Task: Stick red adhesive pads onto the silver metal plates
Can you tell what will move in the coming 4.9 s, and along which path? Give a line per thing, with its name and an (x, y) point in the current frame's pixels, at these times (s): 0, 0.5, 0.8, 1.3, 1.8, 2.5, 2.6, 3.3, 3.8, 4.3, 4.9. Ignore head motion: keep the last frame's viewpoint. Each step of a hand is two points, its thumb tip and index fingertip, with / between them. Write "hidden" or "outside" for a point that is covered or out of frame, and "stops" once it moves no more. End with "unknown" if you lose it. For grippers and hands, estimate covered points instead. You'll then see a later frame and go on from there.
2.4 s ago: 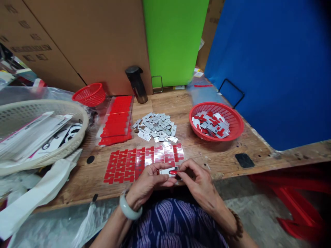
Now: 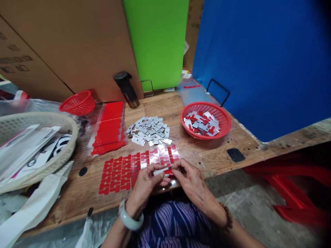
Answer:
silver metal plate: hidden hidden hidden hidden hidden hidden hidden (161, 145) (160, 164) (163, 174) (150, 164)
left hand: (168, 173)/(165, 168) (167, 173)/(164, 169) (166, 175)/(163, 169) (167, 176)/(163, 171) (169, 176)/(166, 172) (158, 165)/(157, 160) (158, 166)/(156, 160) (154, 161)/(151, 155) (159, 164)/(156, 164) (166, 172)/(163, 174) (153, 161)/(150, 163)
right hand: (175, 170)/(173, 173) (175, 170)/(173, 173) (174, 170)/(173, 172) (178, 164)/(175, 159) (169, 171)/(169, 176) (166, 138)/(166, 136) (162, 138)/(161, 136) (166, 145)/(167, 150) (167, 169)/(164, 164) (172, 179)/(168, 174) (174, 148)/(172, 149)

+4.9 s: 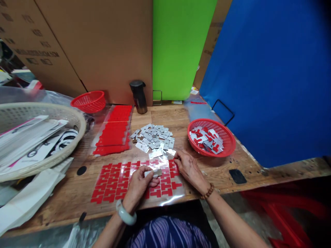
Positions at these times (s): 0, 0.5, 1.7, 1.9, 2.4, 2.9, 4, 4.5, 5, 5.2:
silver metal plate: (153, 174) (162, 160) (164, 154) (164, 155) (159, 181) (161, 184) (162, 184) (161, 183) stops
red adhesive pad: hidden hidden (174, 174) (178, 172) (169, 182) (166, 185) stops
left hand: (156, 171)/(153, 172) (165, 159)/(162, 158) (167, 154)/(165, 153) (166, 155)/(163, 153) (161, 179)/(161, 176) (165, 181)/(164, 178) (163, 180)/(165, 178) (167, 183)/(163, 177) stops
right hand: (178, 160)/(176, 161) (179, 163)/(175, 165) (182, 175)/(177, 178) (184, 175)/(184, 177) (176, 181)/(176, 182) (174, 184)/(174, 187) (173, 183)/(173, 185) (172, 183)/(172, 186) (173, 182)/(172, 185) (174, 180)/(172, 184)

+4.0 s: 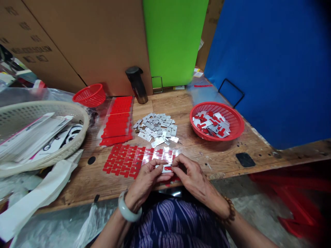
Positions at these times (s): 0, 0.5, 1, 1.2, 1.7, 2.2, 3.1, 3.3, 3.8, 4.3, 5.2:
silver metal plate: (164, 169) (163, 168) (162, 165) (162, 166) (162, 167) (161, 168) (161, 166) (161, 166) (161, 167) (161, 168) (157, 163)
red adhesive pad: (168, 168) (168, 168) (168, 167) (168, 167) (168, 167) (167, 168) (168, 167) (168, 167) (168, 168) (168, 167) (163, 163)
left hand: (165, 166)/(167, 163) (169, 168)/(166, 163) (168, 167)/(165, 162) (168, 168)/(165, 162) (168, 169)/(165, 162) (169, 168)/(164, 163) (167, 169)/(164, 162) (168, 168)/(164, 162) (168, 169)/(164, 163) (167, 170)/(163, 164) (164, 163)/(160, 158)
right hand: (175, 168)/(174, 170) (174, 167)/(173, 170) (175, 167)/(173, 170) (176, 165)/(173, 168) (176, 166)/(173, 168) (176, 168)/(170, 168) (175, 164)/(172, 166) (175, 165)/(172, 166) (175, 165)/(172, 166) (174, 160)/(172, 166) (163, 166)/(166, 163)

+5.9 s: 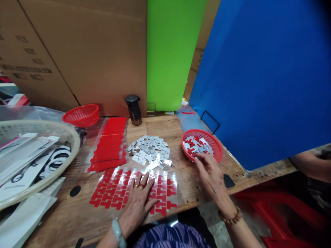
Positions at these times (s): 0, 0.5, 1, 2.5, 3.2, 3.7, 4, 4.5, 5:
silver metal plate: hidden hidden hidden (152, 164) (161, 194) (164, 193) (157, 180) (162, 171) (164, 170)
left hand: (153, 197)/(154, 180) (154, 193)/(152, 176) (162, 212)/(156, 186) (150, 187)/(147, 175) (163, 191)/(164, 197) (165, 192)/(166, 197) (158, 179)/(157, 184) (166, 170)/(164, 170) (168, 169)/(167, 167)
right hand: (197, 160)/(194, 156) (169, 191)/(164, 178) (174, 190)/(167, 179) (155, 165)/(154, 168) (166, 188)/(163, 183) (172, 188)/(168, 183) (177, 174)/(176, 174) (176, 175)/(174, 176) (176, 176)/(173, 178)

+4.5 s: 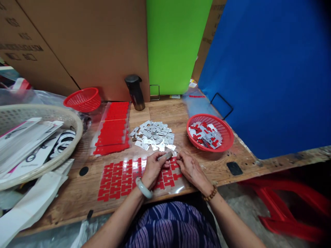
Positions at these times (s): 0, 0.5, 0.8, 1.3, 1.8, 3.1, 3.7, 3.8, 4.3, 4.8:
silver metal plate: (165, 157) (168, 155) (168, 155) (168, 156) (163, 165) (163, 172) stops
red adhesive pad: hidden hidden (175, 159) (177, 167) (174, 168) (168, 172) stops
left hand: (169, 156)/(168, 156) (171, 155)/(171, 153) (171, 155)/(171, 154) (171, 155)/(171, 154) (165, 169)/(168, 161) (166, 177)/(169, 167) (169, 170)/(167, 166) (169, 170)/(166, 166) (167, 169)/(164, 164) (166, 171)/(163, 165)
right hand: (180, 161)/(178, 162) (180, 162)/(177, 164) (180, 163)/(177, 166) (185, 168)/(184, 171) (179, 166)/(181, 167) (175, 171)/(173, 173) stops

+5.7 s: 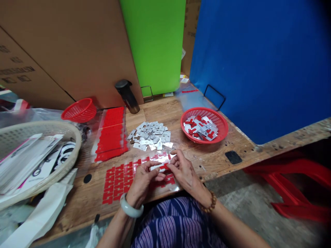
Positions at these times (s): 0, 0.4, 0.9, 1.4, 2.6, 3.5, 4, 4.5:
silver metal plate: (158, 167) (156, 170) (155, 171) (158, 174) hidden hidden hidden hidden
red adhesive pad: (163, 167) (162, 169) (160, 171) (163, 175) hidden hidden hidden hidden
silver metal plate: hidden hidden hidden hidden (161, 145) (149, 161) (153, 154) (153, 154)
left hand: (162, 169)/(160, 164) (162, 170)/(159, 165) (161, 172)/(159, 168) (164, 173)/(163, 169) (158, 168)/(157, 164) (152, 161)/(150, 158) (156, 156)/(153, 151) (157, 154)/(154, 151)
right hand: (172, 163)/(171, 157) (166, 163)/(166, 168) (161, 166)/(164, 172) (161, 178)/(167, 176) (164, 148)/(162, 143) (171, 156)/(168, 155) (167, 153)/(166, 154) (168, 153)/(166, 155)

